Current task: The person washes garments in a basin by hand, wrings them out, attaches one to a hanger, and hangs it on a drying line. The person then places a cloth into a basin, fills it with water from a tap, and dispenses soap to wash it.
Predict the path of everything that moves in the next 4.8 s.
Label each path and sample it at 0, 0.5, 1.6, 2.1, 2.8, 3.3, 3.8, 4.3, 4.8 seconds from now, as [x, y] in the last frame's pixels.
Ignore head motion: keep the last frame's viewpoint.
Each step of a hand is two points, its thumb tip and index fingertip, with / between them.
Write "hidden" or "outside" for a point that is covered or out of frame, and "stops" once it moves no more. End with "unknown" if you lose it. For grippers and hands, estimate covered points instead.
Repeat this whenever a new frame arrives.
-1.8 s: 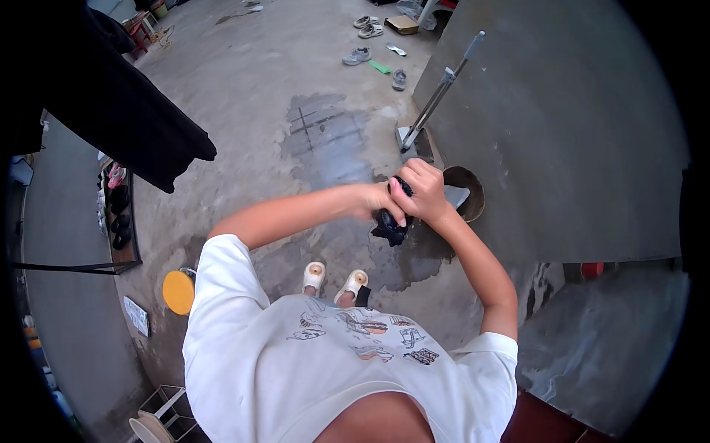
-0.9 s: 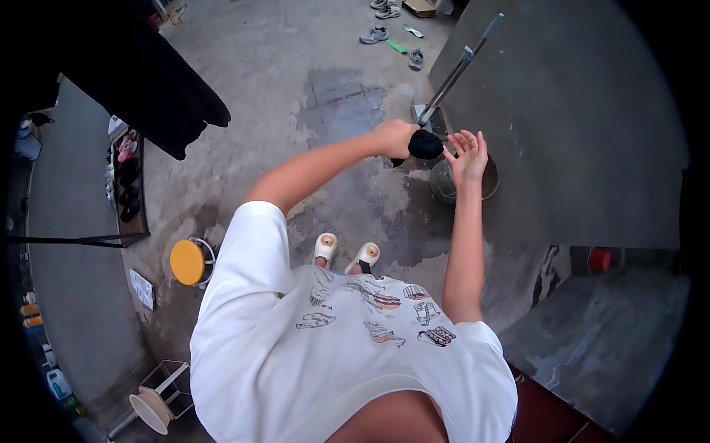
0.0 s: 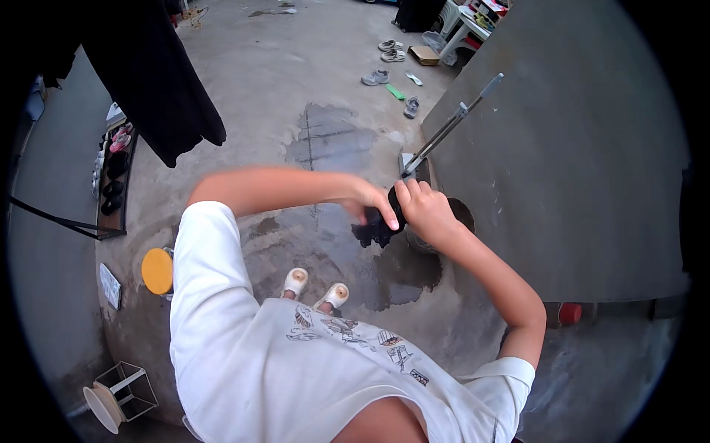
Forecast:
black sports bra: [379, 223] [409, 139] [360, 245] [406, 199] [358, 93] [364, 29] outside outside outside
left hand: [393, 227]/[400, 222] [383, 147]/[395, 145] [384, 238]/[377, 233] [390, 176]/[396, 179] [325, 55]/[329, 64] outside outside outside outside
right hand: [406, 208]/[402, 182] [427, 140]/[434, 134] [363, 255]/[350, 251] [415, 214]/[435, 176] [383, 103]/[393, 99] [385, 40]/[384, 45] outside outside outside

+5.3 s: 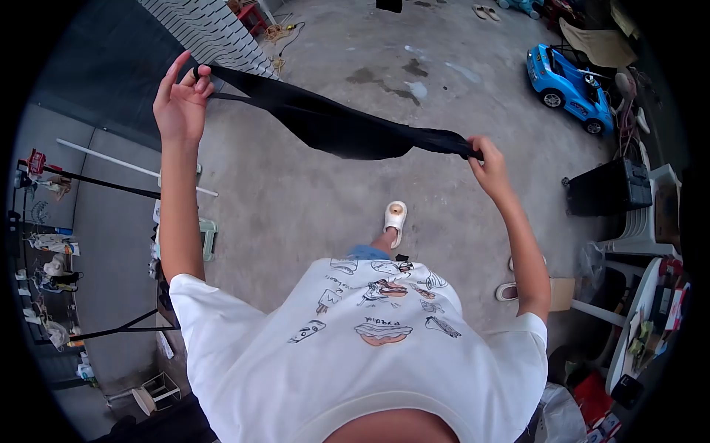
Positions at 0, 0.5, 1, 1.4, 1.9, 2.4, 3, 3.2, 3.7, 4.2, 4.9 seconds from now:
black sports bra: [338, 127] [440, 79] [465, 54] [498, 34] outside outside outside outside outside outside hidden
left hand: [174, 71]/[195, 50] [325, 13]/[343, 11] [367, 9]/[380, 12] outside outside outside outside outside outside unknown
right hand: [469, 158]/[479, 154] [541, 126]/[540, 124] [537, 84]/[543, 84] [564, 38]/[566, 37] outside unknown

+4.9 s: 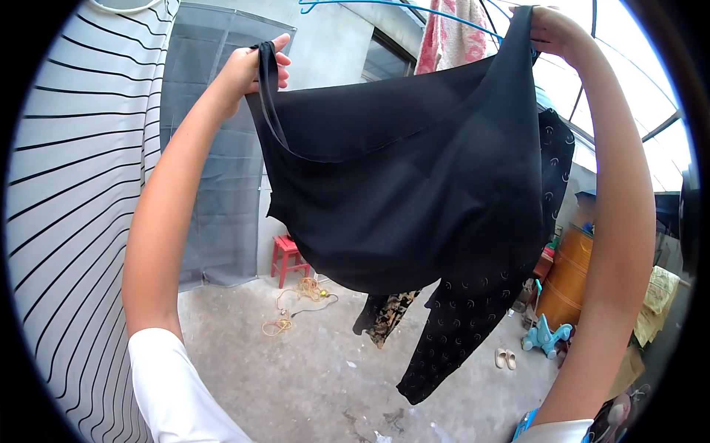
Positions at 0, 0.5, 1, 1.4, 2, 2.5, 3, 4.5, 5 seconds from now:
black sports bra: [410, 188] [372, 192] [413, 381] outside outside outside outside outside outside
blue wire hanger: [405, 7] [432, 2] [473, 147] [441, 409] outside outside outside outside outside
left hand: [287, 39]/[284, 65] [271, 86]/[274, 115] [237, 176]/[265, 184] outside outside outside outside outside outside
right hand: [521, 17]/[512, 19] outside [570, 194]/[560, 202] [510, 424]/[506, 424] outside outside [488, 437]/[494, 432] outside/[453, 442] outside

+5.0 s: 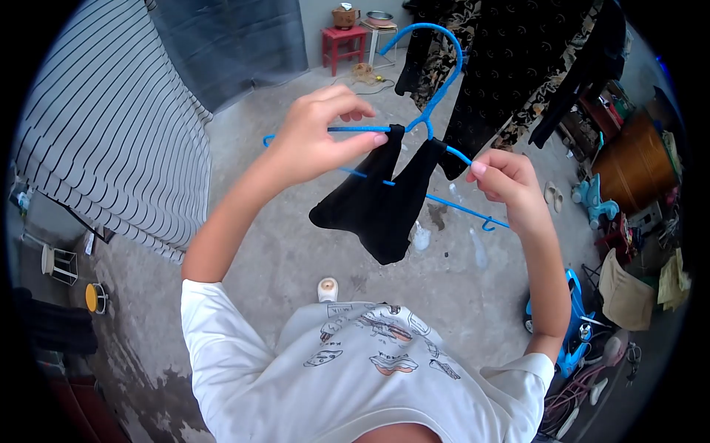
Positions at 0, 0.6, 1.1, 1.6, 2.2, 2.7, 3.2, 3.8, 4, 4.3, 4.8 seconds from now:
black sports bra: [377, 210] [406, 222] [373, 237] [367, 237] [388, 251] [391, 269] [404, 276] [435, 266] [438, 267] [429, 253] [420, 243]
blue wire hanger: [413, 157] [447, 157] [461, 180] [465, 184] [471, 190] [440, 227] [431, 209] [424, 184] [429, 178] [435, 183] [411, 170]
left hand: [376, 134]/[366, 117] [350, 126]/[359, 132] [266, 140]/[293, 127] [309, 155]/[311, 136] [315, 174]/[320, 146] [356, 209]/[344, 203] [354, 200]/[329, 201] [341, 178]/[323, 185] [347, 173]/[331, 182] [362, 181]/[344, 187] [342, 168]/[327, 175]
right hand: [477, 166]/[471, 181] [502, 174]/[504, 202] [523, 199]/[526, 227] [528, 211]/[525, 236] [529, 220]/[524, 241] [485, 231]/[487, 246] [485, 231]/[491, 225] [522, 243]/[529, 232] [523, 236]/[530, 229] [508, 230]/[514, 231] [508, 224]/[530, 219]

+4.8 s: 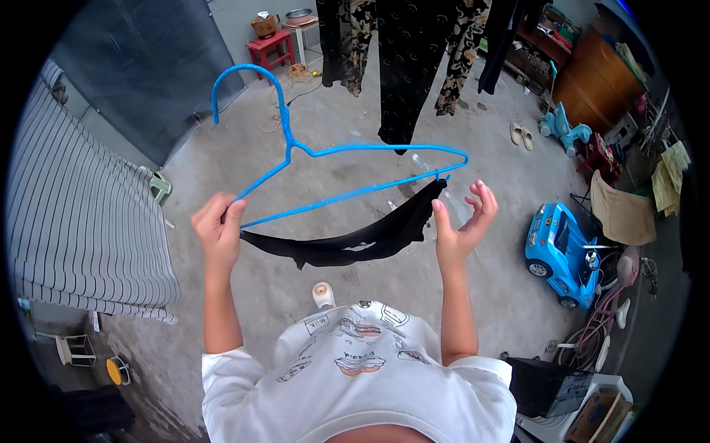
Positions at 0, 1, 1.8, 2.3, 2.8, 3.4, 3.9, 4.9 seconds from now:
black sports bra: [349, 244] [174, 161] [109, 24] outside hidden hidden hidden hidden
blue wire hanger: [316, 172] outside hidden hidden hidden hidden hidden hidden
light blue towel: hidden hidden [116, 263] [116, 263] [116, 263] [116, 263] [113, 264] [49, 294]
left hand: [244, 197]/[236, 207] [128, 41]/[127, 33] unknown
right hand: [445, 193]/[471, 180] outside/[162, 47] unknown

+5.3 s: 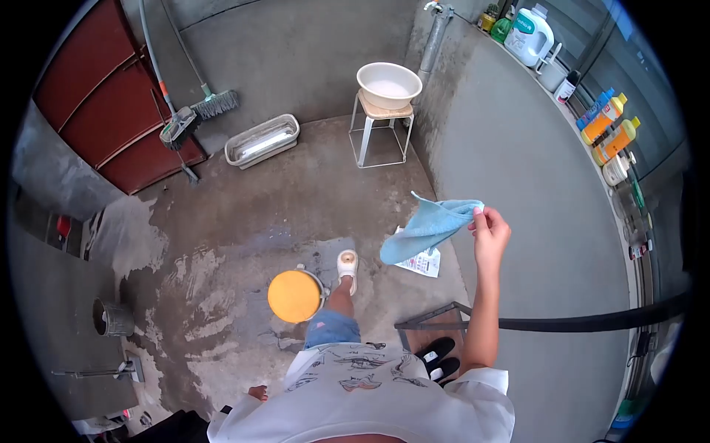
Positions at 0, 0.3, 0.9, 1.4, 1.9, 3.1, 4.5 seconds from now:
light blue towel: [427, 227] [428, 54] [419, 21] [435, 47] [447, 53] [438, 19] [395, 82]
round white plastic basin: [388, 86] [388, 86] [388, 86] [389, 84] [362, 20] [398, 78] [394, 80]
left hand: [270, 382]/[269, 388] [309, 206]/[311, 208] [318, 116]/[318, 120] [365, 89]/[365, 91] [347, 26]/[347, 25] [375, 70]/[364, 71] [439, 1]/[434, 2]
right hand: [478, 208]/[475, 211] [473, 19]/[471, 22] outside outside [474, 33]/[476, 38] [456, 18]/[457, 20] [394, 97]/[389, 100]

